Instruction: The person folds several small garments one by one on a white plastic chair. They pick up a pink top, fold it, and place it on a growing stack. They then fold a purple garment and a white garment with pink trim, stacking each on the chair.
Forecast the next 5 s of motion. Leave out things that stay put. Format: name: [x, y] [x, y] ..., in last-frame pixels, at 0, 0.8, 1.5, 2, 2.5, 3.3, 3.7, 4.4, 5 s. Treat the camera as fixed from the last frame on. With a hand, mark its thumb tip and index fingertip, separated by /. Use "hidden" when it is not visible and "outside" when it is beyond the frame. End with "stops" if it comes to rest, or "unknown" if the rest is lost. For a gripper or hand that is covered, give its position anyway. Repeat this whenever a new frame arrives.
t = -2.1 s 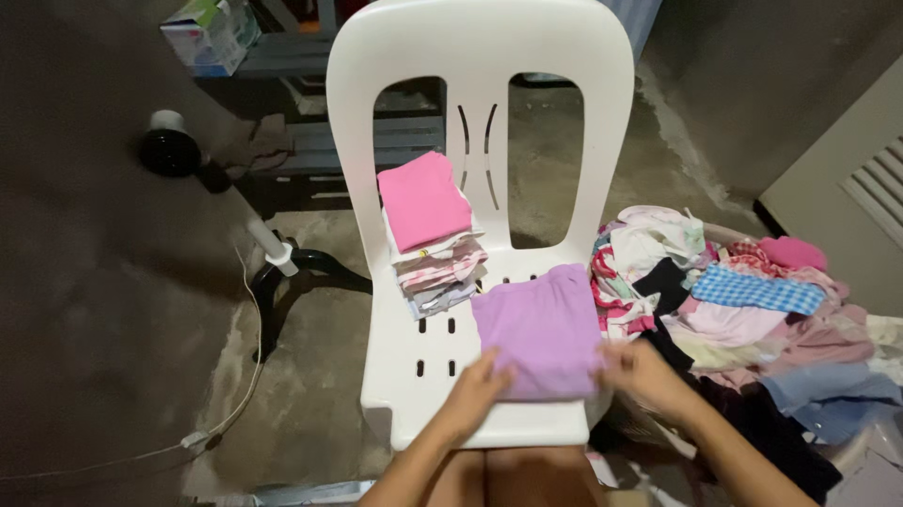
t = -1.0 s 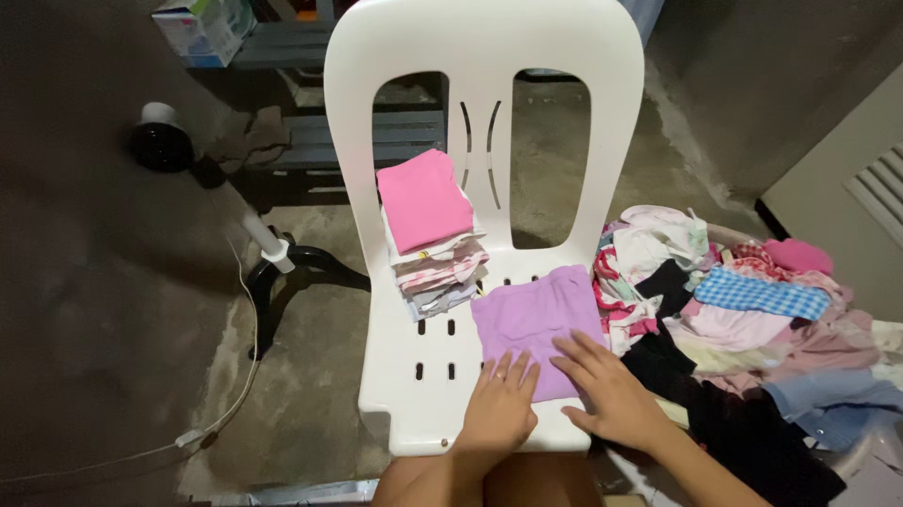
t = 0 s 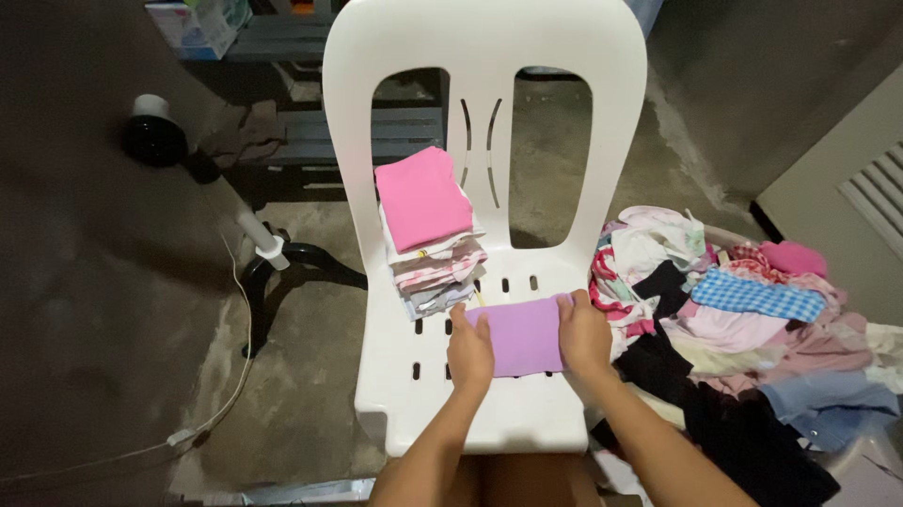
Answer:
purple garment: [523, 337] [531, 329] [516, 339] [531, 305] [490, 331] [456, 256] [434, 201] [420, 179] [425, 200]
left hand: [483, 318]/[462, 307] [523, 339]/[508, 308] [496, 338]/[491, 324] [521, 293]/[503, 248] [476, 265]/[514, 206] [432, 259]/[384, 211] [411, 207]/[389, 162] [377, 161]/[378, 130] [405, 229]/[380, 168]
right hand: [560, 302]/[570, 308] [521, 339]/[543, 307] [534, 347]/[562, 311] [555, 294]/[569, 268] [505, 299]/[482, 282] [475, 193]/[455, 203] [443, 164]/[436, 167] [439, 122]/[430, 133] [429, 153]/[420, 155]

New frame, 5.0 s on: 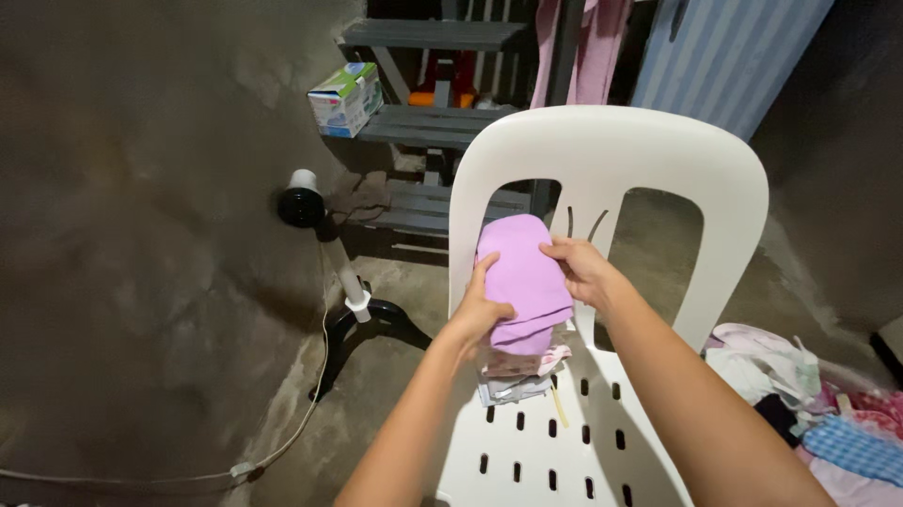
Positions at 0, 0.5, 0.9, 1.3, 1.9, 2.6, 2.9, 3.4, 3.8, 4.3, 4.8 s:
white top with bright pink trim: [725, 435] [725, 435] [725, 435] [725, 435] [725, 435] [771, 446] [792, 455] [858, 458] [659, 414] [599, 418] [620, 408]
left hand: [516, 315]/[498, 253] [528, 257]/[506, 227] [560, 271]/[538, 238] [557, 278]/[534, 243] [701, 290]/[696, 249] [787, 478]/[775, 444] [786, 460]/[799, 411] [814, 396]/[819, 396] [674, 361]/[666, 369] [611, 379]/[608, 385] [594, 363]/[600, 351]
right hand: [542, 244]/[531, 243] [518, 240]/[517, 216] [496, 287]/[495, 245] [502, 290]/[492, 259] [731, 332]/[705, 318] [777, 465]/[773, 451] [807, 442]/[797, 449] [890, 370]/outside [714, 365]/[725, 353] [620, 397]/[616, 375] [665, 366]/[631, 366]

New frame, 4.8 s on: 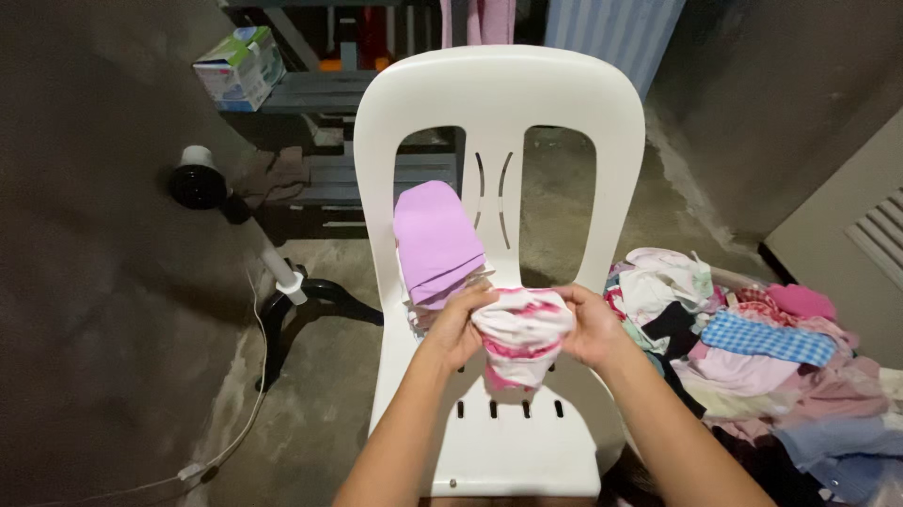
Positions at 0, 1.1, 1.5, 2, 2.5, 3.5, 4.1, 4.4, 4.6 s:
white top with bright pink trim: [522, 332] [528, 333] [533, 333] [530, 325] [514, 357] [555, 271] [531, 351] [548, 305] [555, 280]
left hand: [493, 295]/[500, 285] [497, 317]/[508, 310] [495, 287]/[524, 293] [508, 302]/[519, 308] [487, 339]/[492, 334] [498, 271]/[506, 243] [557, 273]/[569, 265] [561, 277]/[560, 248] [560, 256]/[551, 240]
right hand: [553, 288]/[528, 294] [559, 316]/[532, 315] [559, 312]/[531, 314] [564, 298]/[537, 299] [547, 381]/[548, 358] [624, 268]/[609, 239] [574, 311]/[583, 293] [532, 326]/[578, 298] [538, 311]/[580, 292]

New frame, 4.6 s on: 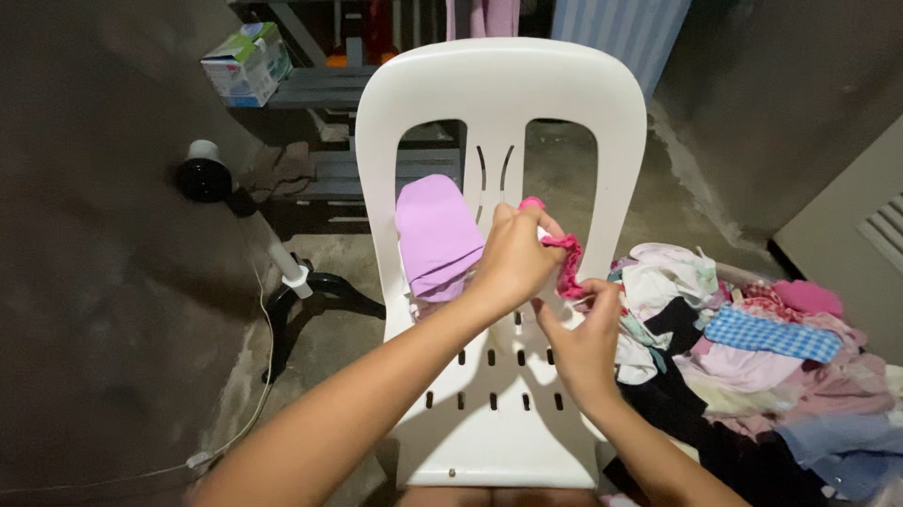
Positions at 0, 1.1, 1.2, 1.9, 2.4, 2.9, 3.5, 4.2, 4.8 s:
white top with bright pink trim: [557, 275] [580, 337] [561, 326] [570, 314] [555, 273] [549, 388] [546, 388] [526, 383] [537, 379]
left hand: [561, 250]/[553, 234] [527, 317]/[529, 305] [532, 295]/[531, 297] [501, 279]/[507, 272] [493, 287]/[504, 264] [499, 450]/[511, 442] [488, 381]/[478, 381] [465, 383]/[449, 368] [486, 335]/[486, 333]
right hand: [539, 306]/[582, 288] [599, 300]/[607, 300] [594, 291]/[606, 287] [645, 291]/[643, 291] [662, 274]/[648, 256] [645, 442]/[639, 435] [621, 384]/[624, 389] [589, 400]/[598, 383] [576, 333]/[583, 332]

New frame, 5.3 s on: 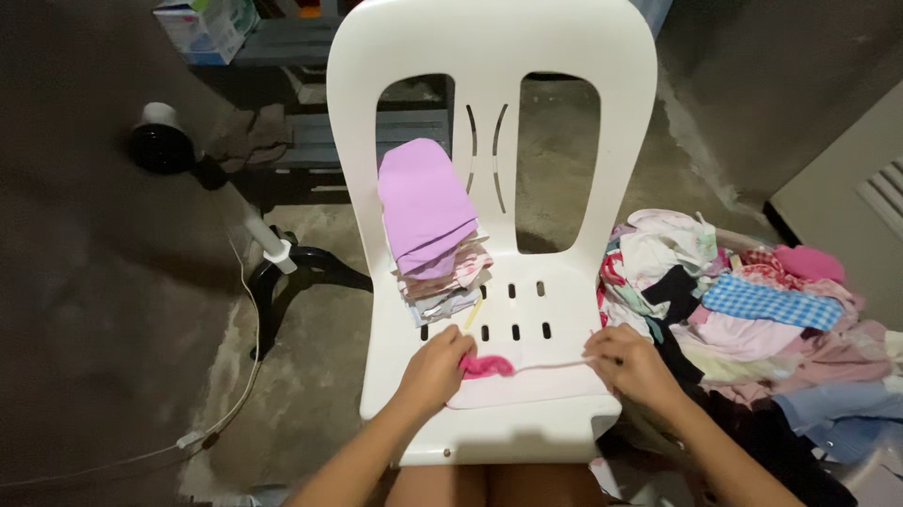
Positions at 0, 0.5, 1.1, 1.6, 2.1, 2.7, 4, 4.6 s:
white top with bright pink trim: [525, 380] [535, 372] [516, 364] [470, 367] [466, 367] [475, 333] [416, 181] [414, 174]
left hand: [461, 361]/[470, 355] [524, 358]/[509, 334] [490, 339]/[488, 316] [463, 348]/[455, 333] [445, 366]/[451, 335] [465, 345]/[466, 348] [401, 200]/[384, 169] [438, 194]/[412, 160]
right hand: [593, 361]/[588, 356] [569, 345]/[605, 343] [539, 317]/[557, 304] [482, 368]/[474, 361] [472, 390]/[474, 354] [478, 347]/[498, 338] [434, 191]/[430, 157] [442, 200]/[436, 164]

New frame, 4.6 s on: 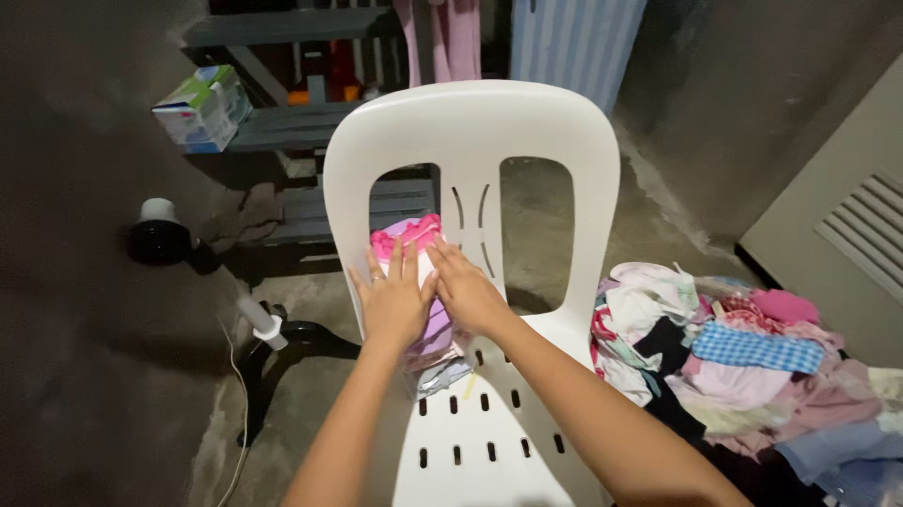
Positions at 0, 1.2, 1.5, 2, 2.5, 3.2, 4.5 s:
cream and pale pink garment: [642, 307] [642, 307] [642, 307] [633, 309] [693, 315] [525, 371] [527, 413]
left hand: [435, 275]/[409, 244] [684, 364]/[657, 348] [683, 361]/[659, 339] [660, 356]/[625, 338] [707, 331]/[656, 279] [523, 324]/[549, 337] [526, 374]/[512, 373]
right hand: [439, 280]/[431, 246] [656, 366]/[658, 347] [630, 358]/[630, 334] [649, 332]/[642, 330] [783, 268]/[767, 263] [589, 330]/[581, 330] [539, 377]/[533, 382]

